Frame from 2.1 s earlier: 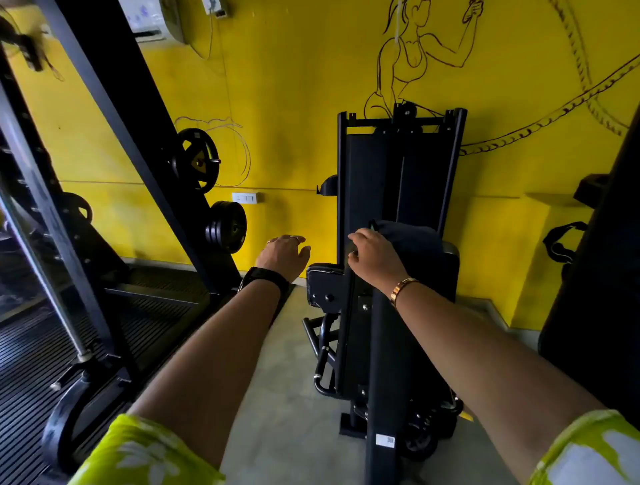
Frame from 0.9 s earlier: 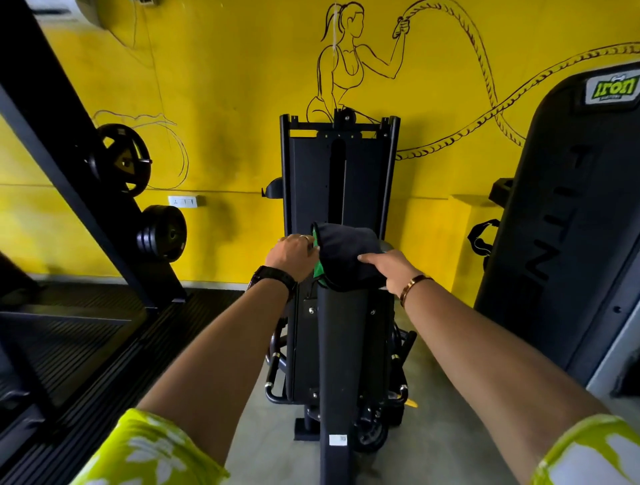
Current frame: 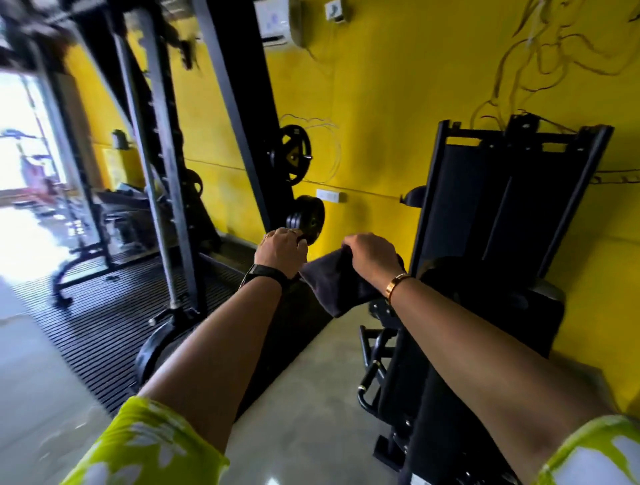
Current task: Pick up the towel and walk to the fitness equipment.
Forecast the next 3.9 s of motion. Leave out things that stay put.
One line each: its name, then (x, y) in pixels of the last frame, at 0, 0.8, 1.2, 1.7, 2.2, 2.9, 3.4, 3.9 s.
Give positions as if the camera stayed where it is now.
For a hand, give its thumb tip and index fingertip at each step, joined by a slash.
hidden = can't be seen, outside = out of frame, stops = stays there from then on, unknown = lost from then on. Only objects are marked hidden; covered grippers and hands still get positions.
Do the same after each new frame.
dark grey towel: (340, 280) (160, 336) (14, 373) outside outside outside outside outside
left hand: (302, 239)/(299, 233) (95, 301)/(90, 291) outside outside outside outside outside outside
right hand: (358, 243)/(347, 242) (178, 287)/(164, 291) (22, 329)/(10, 325) outside outside outside outside outside

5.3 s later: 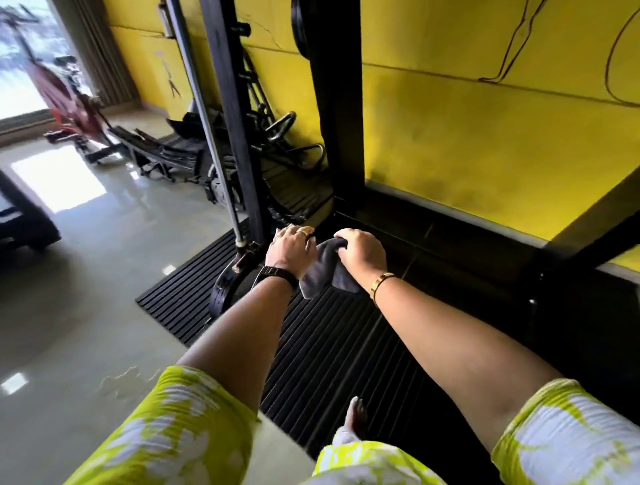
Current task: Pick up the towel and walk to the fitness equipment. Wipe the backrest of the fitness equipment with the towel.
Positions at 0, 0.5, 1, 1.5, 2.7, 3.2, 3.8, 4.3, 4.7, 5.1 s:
dark grey towel: (326, 269) (377, 176) (390, 130) (384, 70) outside outside outside outside outside outside
left hand: (312, 237)/(310, 229) (371, 152)/(369, 149) (385, 113)/(384, 113) (373, 45)/(373, 44) outside outside outside outside outside outside
right hand: (342, 247)/(336, 235) (388, 159)/(384, 154) (400, 114)/(398, 111) (394, 51)/(391, 50) outside outside outside outside outside outside

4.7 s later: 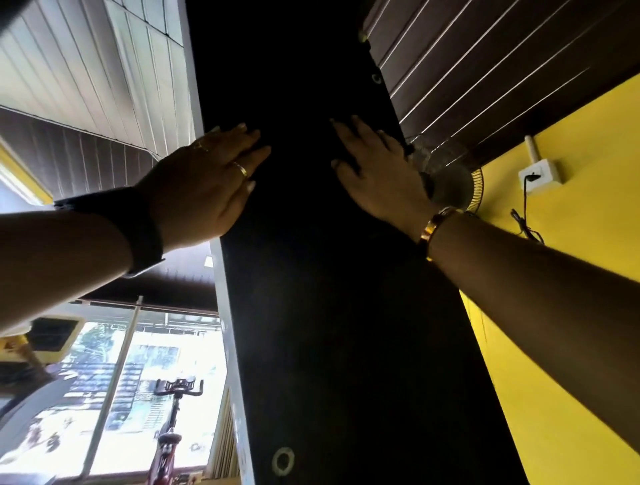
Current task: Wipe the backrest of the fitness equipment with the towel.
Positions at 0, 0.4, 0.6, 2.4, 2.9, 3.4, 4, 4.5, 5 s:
dark grey towel: (382, 185) (366, 214) (333, 271) (390, 318) (356, 382) (427, 264) (381, 228) (433, 277) (470, 319)
left hand: (251, 175)/(261, 140) (251, 176)/(261, 140) (250, 175)/(257, 139) (317, 246)/(333, 223) (315, 264)/(340, 235) (315, 259)/(332, 219) (317, 249)/(297, 192) (322, 259)/(320, 207) (331, 288)/(347, 245)
right hand: (333, 160)/(336, 115) (331, 201)/(338, 154) (316, 294)/(296, 239) (357, 332)/(369, 277) (364, 447)/(322, 381) (388, 252)/(390, 202) (342, 229)/(324, 176) (382, 253)/(395, 204) (420, 311)/(435, 263)

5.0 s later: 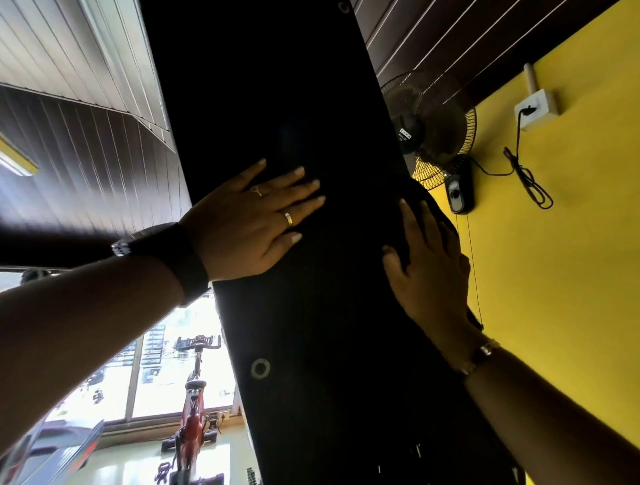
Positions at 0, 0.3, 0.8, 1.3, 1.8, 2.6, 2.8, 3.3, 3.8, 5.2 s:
dark grey towel: (432, 250) (336, 347) (308, 338) (395, 254) (415, 284) (428, 347) (457, 334) (398, 440) outside (351, 446)
left hand: (298, 228)/(314, 188) (297, 232)/(319, 201) (297, 237)/(318, 204) (298, 235)/(314, 192) (295, 246)/(311, 201) (323, 276)/(330, 222) (323, 289)/(333, 236) (322, 290)/(334, 238) (325, 291)/(337, 239) (326, 300)/(354, 265)
right hand: (386, 246)/(403, 201) (301, 383)/(306, 304) (266, 373)/(267, 308) (357, 263)/(348, 209) (368, 280)/(373, 230) (393, 357)/(394, 302) (422, 338)/(437, 293) (360, 442)/(378, 381) outside/(278, 464) (315, 474)/(322, 401)

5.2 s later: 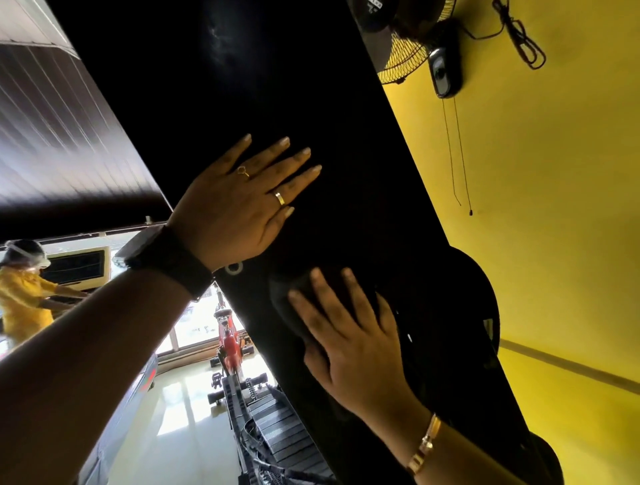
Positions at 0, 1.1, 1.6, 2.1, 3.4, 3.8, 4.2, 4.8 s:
dark grey towel: (330, 315) (433, 270) (385, 326) (388, 304) (383, 334) (375, 399) (369, 296) (427, 323)
left hand: (286, 196)/(310, 156) (313, 212)/(318, 162) (315, 223)/(332, 180) (316, 223)/(333, 181) (315, 224)/(333, 181) (316, 229)/(333, 187) (317, 228)/(332, 180) (318, 227)/(330, 180)
right hand: (303, 340)/(298, 284) (394, 254)/(419, 218) (351, 339)/(361, 286) (350, 302)/(368, 257) (356, 332)/(366, 283) (348, 409)/(346, 362) (338, 296)/(344, 247) (396, 302)/(426, 266)

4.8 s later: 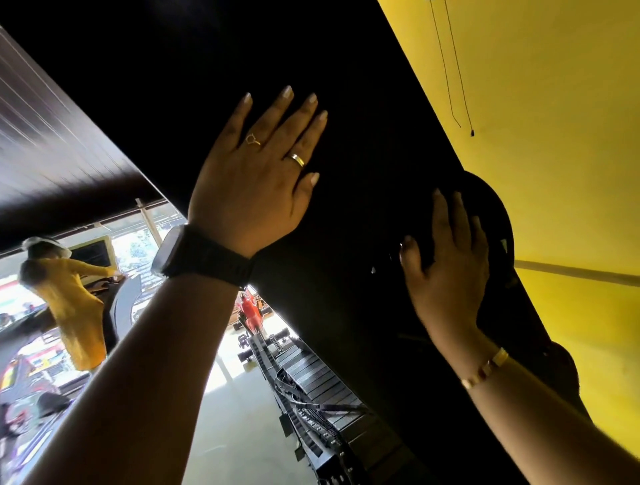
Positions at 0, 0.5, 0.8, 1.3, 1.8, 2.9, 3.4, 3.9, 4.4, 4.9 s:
dark grey towel: (445, 250) (434, 170) (470, 225) (364, 306) (419, 250) (387, 352) (464, 227) (500, 305) (440, 142) (469, 222)
left hand: (311, 164)/(316, 104) (310, 164)/(317, 103) (310, 164)/(317, 103) (308, 165)/(317, 105) (311, 165)/(319, 106) (312, 163)/(318, 115) (372, 202)/(365, 162) (387, 224)/(376, 177) stops
right hand: (409, 234)/(437, 190) (385, 155)/(401, 104) (444, 214)/(468, 176) (332, 309)/(341, 258) (380, 236)/(400, 192) (362, 377)/(347, 340) (419, 231)/(427, 175) (461, 304)/(470, 264) (392, 151)/(389, 99) (435, 227)/(440, 180)

